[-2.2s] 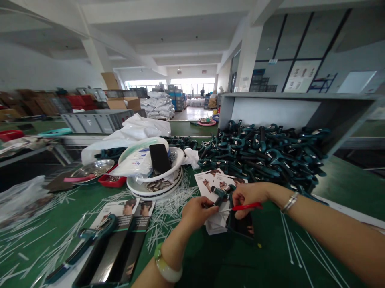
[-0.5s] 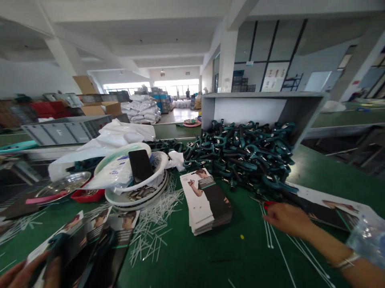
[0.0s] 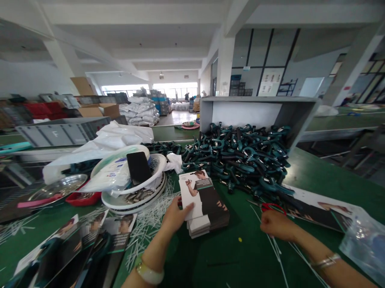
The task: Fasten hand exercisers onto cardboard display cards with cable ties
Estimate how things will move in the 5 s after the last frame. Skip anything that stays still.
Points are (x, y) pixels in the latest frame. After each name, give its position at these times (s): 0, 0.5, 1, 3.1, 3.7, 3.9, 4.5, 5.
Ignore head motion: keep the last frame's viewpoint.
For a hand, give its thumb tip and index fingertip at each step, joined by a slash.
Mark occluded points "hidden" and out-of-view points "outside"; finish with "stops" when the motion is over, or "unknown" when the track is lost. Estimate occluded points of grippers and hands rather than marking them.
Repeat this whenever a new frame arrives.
printed display card: (202, 194) (201, 189) (205, 184) (202, 201) (189, 198) (190, 201) (214, 208) (214, 209)
white cable tie: (273, 242) (235, 212) (220, 219) hidden (198, 188) (200, 188) (213, 190) (211, 193)
right hand: (263, 225)/(264, 228) (232, 207)/(234, 209) (215, 209)/(218, 212) (203, 201)/(201, 203) (199, 199)/(195, 203) (198, 196)/(193, 200) (223, 193)/(217, 183) (219, 187)/(216, 188)

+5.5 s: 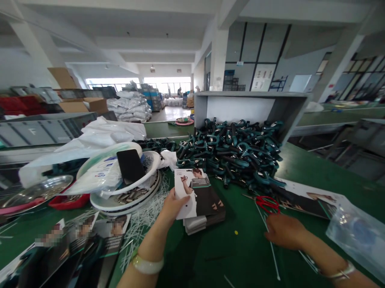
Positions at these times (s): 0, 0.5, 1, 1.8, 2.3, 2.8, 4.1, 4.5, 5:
printed display card: (196, 193) (196, 195) (195, 197) (193, 190) (193, 191) (199, 196) (221, 190) (217, 191) (208, 199)
white cable tie: hidden hidden hidden (196, 193) (198, 192) (204, 195) hidden hidden hidden
white cable tie: (271, 244) (275, 226) (252, 220) (216, 209) (212, 208) (204, 205) (223, 200) (220, 196) (199, 207)
left hand: (192, 196)/(184, 185) (187, 204)/(179, 192) (188, 208)/(178, 198) (186, 211)/(178, 195) (191, 211)/(181, 201) (191, 208)/(189, 212) (226, 197)/(222, 203) (220, 196)/(217, 200) (201, 210)/(201, 206)
right hand: (270, 230)/(272, 232) (267, 222)/(271, 229) (244, 207)/(245, 209) (229, 211)/(235, 216) (223, 211)/(228, 215) (213, 205)/(216, 207) (231, 199)/(228, 195) (226, 205)/(222, 199) (201, 225)/(200, 218)

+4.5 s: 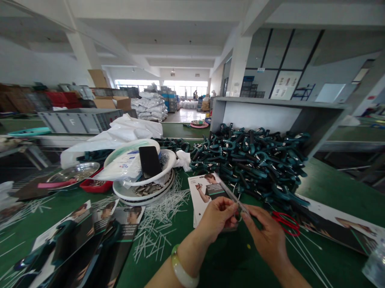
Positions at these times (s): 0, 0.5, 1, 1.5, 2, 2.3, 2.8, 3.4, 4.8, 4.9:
printed display card: (235, 198) (224, 205) (223, 203) (217, 200) stops
teal hand exerciser: hidden hidden hidden hidden hidden (258, 170) (250, 179) (230, 203) (216, 202) (216, 203)
white cable tie: (238, 204) (213, 212) (206, 206) (202, 210) (196, 205) (194, 203) (195, 202) (193, 203) (194, 205) hidden
left hand: (239, 204)/(234, 207) (216, 215)/(215, 212) (206, 204)/(206, 202) (207, 207)/(204, 206) unknown
right hand: (244, 214)/(240, 208) (216, 230)/(215, 223) (216, 227)/(213, 221) (226, 213)/(224, 205) (255, 174)/(256, 169) (256, 171)/(259, 171) (253, 161)/(253, 164) (216, 181)/(221, 188) (226, 212)/(225, 201) (226, 212)/(222, 200)

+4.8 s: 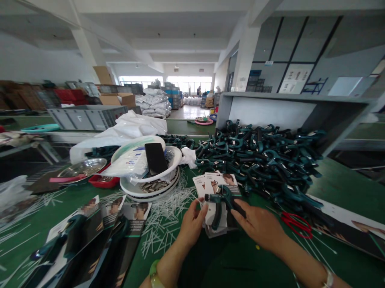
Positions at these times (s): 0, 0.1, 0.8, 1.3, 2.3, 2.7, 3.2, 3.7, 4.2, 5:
printed display card: (224, 202) (223, 201) (223, 201) (223, 201) (223, 201) (223, 201) (231, 216) (232, 211) (231, 205) (229, 206)
teal hand exerciser: (224, 202) (224, 202) (222, 202) (220, 201) (218, 200) (216, 198) (221, 204) (223, 204) (225, 198) (225, 198)
left hand: (204, 202)/(202, 198) (200, 197)/(197, 193) (224, 186)/(222, 186) (226, 193)/(224, 187) (217, 223)/(218, 194) (217, 219)/(215, 192) (218, 214)/(212, 203) (223, 209)/(215, 194) (231, 219)/(228, 206) (222, 203)/(221, 200)
right hand: (235, 212)/(233, 200) (234, 212)/(230, 200) (230, 212)/(227, 212) (226, 209)/(226, 212) (222, 213)/(221, 216) (224, 203)/(220, 204) (227, 197)/(225, 193) (230, 200)/(228, 193) (233, 196)/(230, 198) (230, 192)/(228, 197)

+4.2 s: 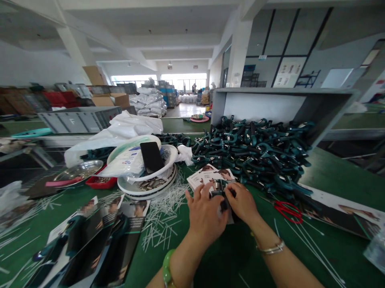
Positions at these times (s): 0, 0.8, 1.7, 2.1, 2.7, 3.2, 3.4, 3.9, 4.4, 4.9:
printed display card: (226, 198) (224, 198) (223, 199) (223, 199) (222, 199) (219, 197) (218, 198) (220, 199) (219, 196) (219, 196)
white cable tie: hidden hidden hidden hidden hidden hidden hidden hidden (206, 211) (213, 206)
left hand: (226, 210)/(223, 199) (217, 196)/(217, 194) (220, 183)/(224, 182) (219, 186)/(225, 183) (223, 181)/(226, 183) (214, 191)/(216, 188) (216, 190)/(217, 189) (220, 191)/(217, 189) (204, 209)/(200, 207) (211, 207)/(212, 204)
right hand: (228, 189)/(226, 192) (225, 186)/(224, 191) (224, 184)/(223, 189) (224, 185)/(224, 192) (221, 187)/(220, 186) (220, 191)/(218, 194) (224, 200)/(221, 204) (226, 201)/(223, 206) (237, 213)/(233, 216) (218, 207)/(217, 210)

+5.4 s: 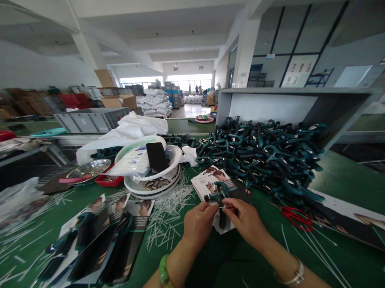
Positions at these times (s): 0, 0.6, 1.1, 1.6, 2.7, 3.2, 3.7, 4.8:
red-handled scissors: (294, 217) (294, 217) (294, 217) (294, 217) (294, 217) (285, 212) (252, 200) (245, 200)
white cable tie: hidden hidden hidden hidden hidden hidden (223, 188) (215, 188)
white cable tie: (221, 207) (224, 205) (228, 206) (213, 200) hidden hidden hidden hidden
left hand: (213, 210)/(218, 207) (222, 209)/(225, 207) (222, 210)/(224, 210) (215, 206)/(214, 200) (216, 202)/(212, 201) (226, 197)/(222, 195) (221, 193)/(221, 197) (207, 187)/(206, 187)
right hand: (226, 209)/(221, 203) (225, 209)/(217, 198) (233, 202)/(231, 207) (221, 197)/(218, 200) (248, 199)/(245, 201) (298, 217)/(281, 204) (257, 204)/(246, 192) (245, 205)/(239, 197)

